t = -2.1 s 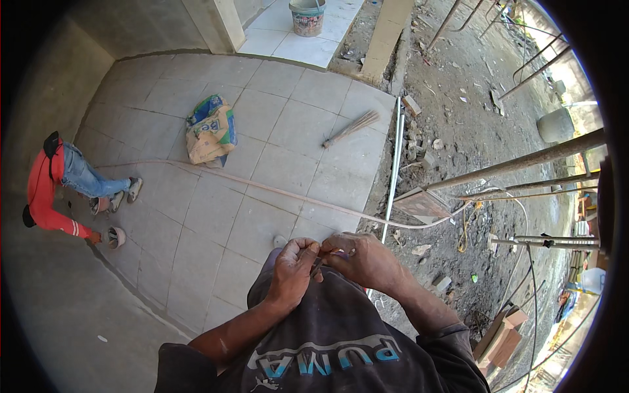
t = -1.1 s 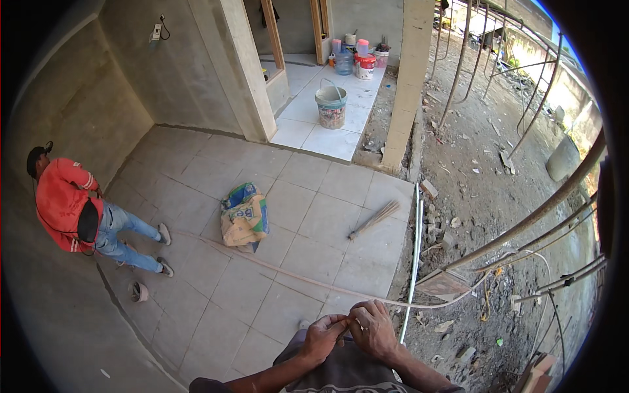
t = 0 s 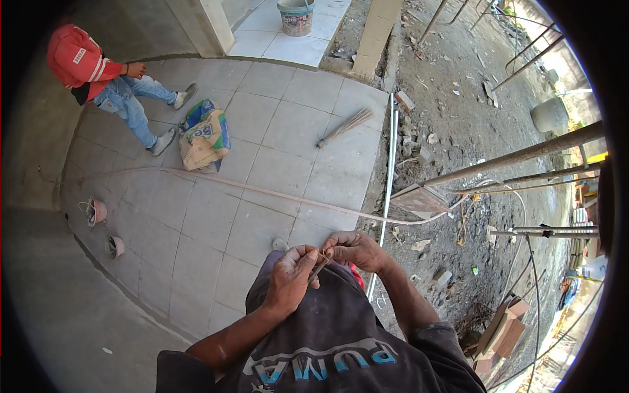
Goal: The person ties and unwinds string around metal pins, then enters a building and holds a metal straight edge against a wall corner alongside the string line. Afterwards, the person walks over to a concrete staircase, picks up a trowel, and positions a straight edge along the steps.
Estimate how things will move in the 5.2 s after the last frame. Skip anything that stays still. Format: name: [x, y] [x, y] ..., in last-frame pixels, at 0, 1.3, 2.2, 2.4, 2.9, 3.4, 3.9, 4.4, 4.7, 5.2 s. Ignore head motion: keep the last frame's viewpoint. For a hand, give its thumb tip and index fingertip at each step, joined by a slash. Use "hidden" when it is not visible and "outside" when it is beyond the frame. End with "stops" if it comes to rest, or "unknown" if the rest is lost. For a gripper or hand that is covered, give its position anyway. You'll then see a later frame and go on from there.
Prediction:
thin dark metal pin: [317, 269] [317, 268] [315, 255] [317, 250] [321, 245] [326, 237] [322, 243] [318, 248] [315, 244] [309, 237]
thin white string: [325, 257] hidden hidden hidden hidden [331, 226] [329, 231] [328, 237] [326, 236] [322, 233]
left hand: [314, 251]/[320, 254] [315, 247]/[319, 247] [315, 242]/[317, 241] [318, 240]/[319, 239] [324, 241]/[326, 239] [323, 249]/[320, 244] [323, 251]/[320, 250] [324, 254]/[317, 243] [322, 257]/[312, 239] [313, 242]/[301, 232]
right hand: [330, 251]/[326, 253] [331, 259]/[330, 251] [324, 246]/[328, 242] [328, 242]/[332, 237] [330, 236]/[329, 241] [341, 220]/[333, 221] [316, 233]/[317, 237] [333, 211]/[326, 212] [299, 223]/[293, 219] [347, 212]/[347, 204]

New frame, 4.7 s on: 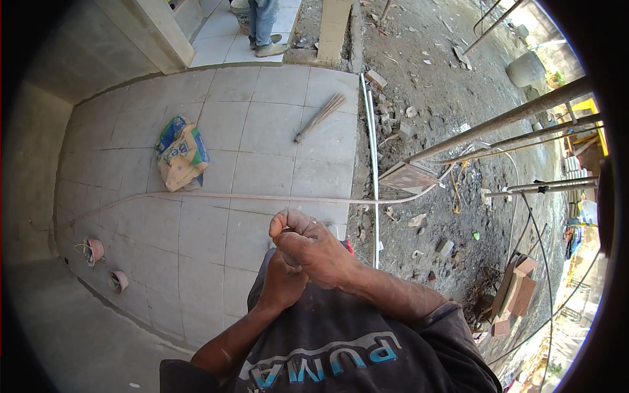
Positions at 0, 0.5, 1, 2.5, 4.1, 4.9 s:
thin dark metal pin: [304, 251] [297, 245] [284, 233] hidden [228, 275] hidden
thin white string: [312, 243] [308, 242] [316, 237] hidden [404, 245] [268, 190]
left hand: [313, 262]/[301, 246] [302, 250]/[289, 241] [294, 240]/[283, 237] [295, 210]/[302, 208] [215, 222]/[228, 229] unknown
right hand: [281, 238]/[274, 235] [327, 220]/[325, 211] [364, 241]/[359, 233] unknown

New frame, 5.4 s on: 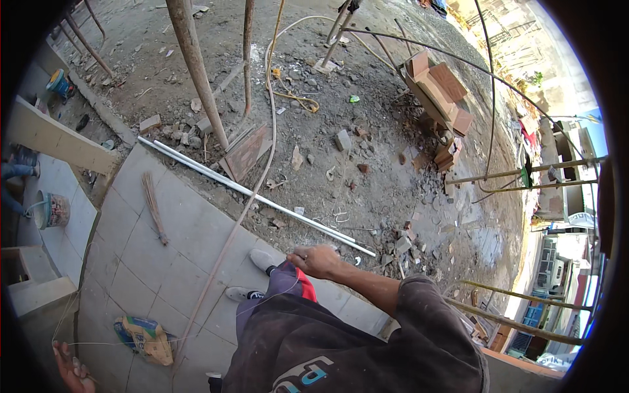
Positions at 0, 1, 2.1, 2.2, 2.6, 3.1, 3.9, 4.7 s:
thin dark metal pin: hidden hidden [189, 391] [189, 392] outside outside outside outside
thin white string: [177, 340] [198, 331] [144, 349] [143, 354] [157, 364] [137, 377] outside [108, 381]
left hand: [57, 353]/[59, 345] [120, 377]/[123, 372] [132, 354]/[137, 348] [132, 353]/[137, 347] [145, 358]/[154, 353] outside/[118, 392] unknown
right hand: [291, 259]/[298, 259] [288, 253]/[289, 247] [294, 103]/[298, 106] [243, 174]/[248, 173] [165, 368]/[160, 362] [165, 322]/[165, 315] [182, 255]/[185, 248] [207, 144]/[215, 150]

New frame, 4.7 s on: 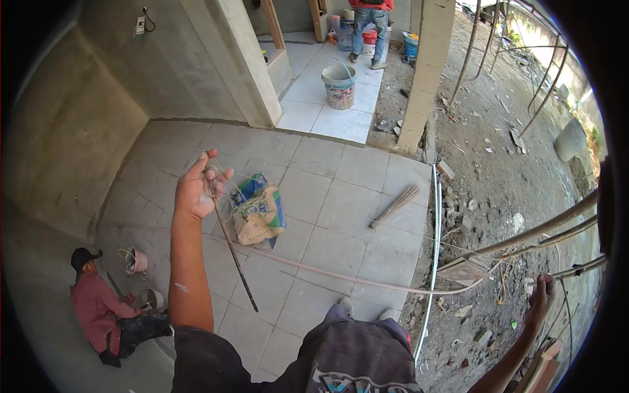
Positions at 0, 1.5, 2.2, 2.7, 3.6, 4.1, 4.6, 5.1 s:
thin dark metal pin: [233, 253] [319, 117] [293, 86] [282, 73] hidden hidden hidden [325, 61]
thin white string: [364, 226] [367, 105] [317, 86] [306, 68] hidden hidden hidden [333, 54]
left hand: [201, 154]/[211, 153] [357, 105]/[356, 117] [315, 82]/[316, 93] [300, 68]/[302, 74] [333, 68]/[337, 72] [324, 61]/[330, 62] [326, 61]/[330, 65] [327, 56]/[331, 59]
right hand: [543, 276]/[540, 280] [377, 101]/[376, 102] [322, 87]/[323, 87] [311, 66]/[311, 67] [341, 62]/[338, 64] [333, 55]/[332, 58] [333, 52]/[333, 53] [338, 49]/[338, 50]

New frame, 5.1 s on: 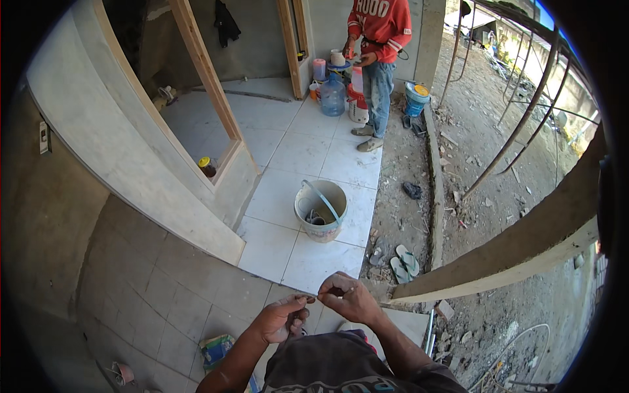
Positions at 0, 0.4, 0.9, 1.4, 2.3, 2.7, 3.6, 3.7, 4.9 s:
thin dark metal pin: [297, 319] [299, 320] [294, 327] [285, 324] [228, 332] [238, 312] [227, 211] [232, 209] [225, 273]
thin white string: [316, 298] [315, 294] [316, 297] [312, 299] [368, 322] hidden hidden hidden [364, 270]
left hand: [302, 300]/[311, 302] [301, 293]/[315, 299] [298, 300]/[311, 300] [289, 299]/[298, 296] [246, 287]/[250, 287] [271, 281]/[274, 284] [253, 180]/[253, 184] [262, 177]/[262, 181] [272, 211]/[274, 216]
right hand: [325, 297]/[325, 292] [326, 286]/[327, 286] [324, 288]/[326, 287] [326, 307]/[329, 307] [537, 309]/[537, 309] [550, 328]/[552, 327] [521, 385]/[527, 382] [504, 368]/[510, 363] [450, 316]/[439, 318]

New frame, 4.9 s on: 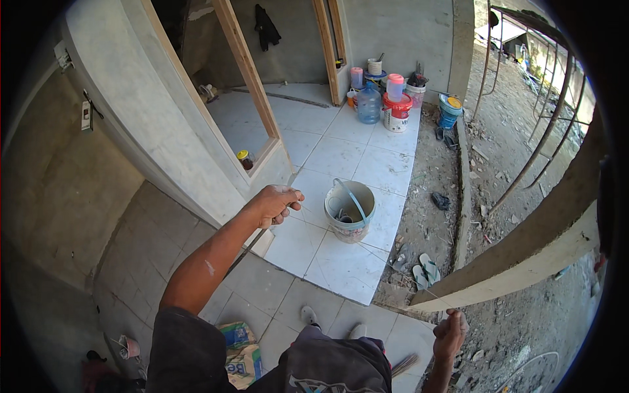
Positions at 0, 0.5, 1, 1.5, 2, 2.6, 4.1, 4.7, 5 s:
thin dark metal pin: [251, 246] [255, 227] [276, 273] [289, 280] [281, 278] [274, 276] [318, 310] [337, 275] [330, 265]
thin white string: [378, 255] [365, 238] [350, 220] [343, 235] [345, 254] [348, 280] [375, 254] [337, 253] [326, 234]
left hand: [301, 194]/[302, 200] [295, 185]/[295, 190] [349, 205]/[348, 212] [350, 220]/[351, 227] [333, 234]/[333, 238] [309, 228]/[308, 231] [343, 271]/[358, 272] [335, 269]/[344, 262] [330, 260]/[336, 254]
right hand: [459, 315]/[449, 316] [470, 374]/[473, 373] [366, 277]/[371, 261] [341, 257]/[347, 247] [422, 322]/[418, 327] [512, 339]/[501, 346] [405, 240]/[397, 246] [343, 235]/[343, 240] [321, 208]/[324, 213]

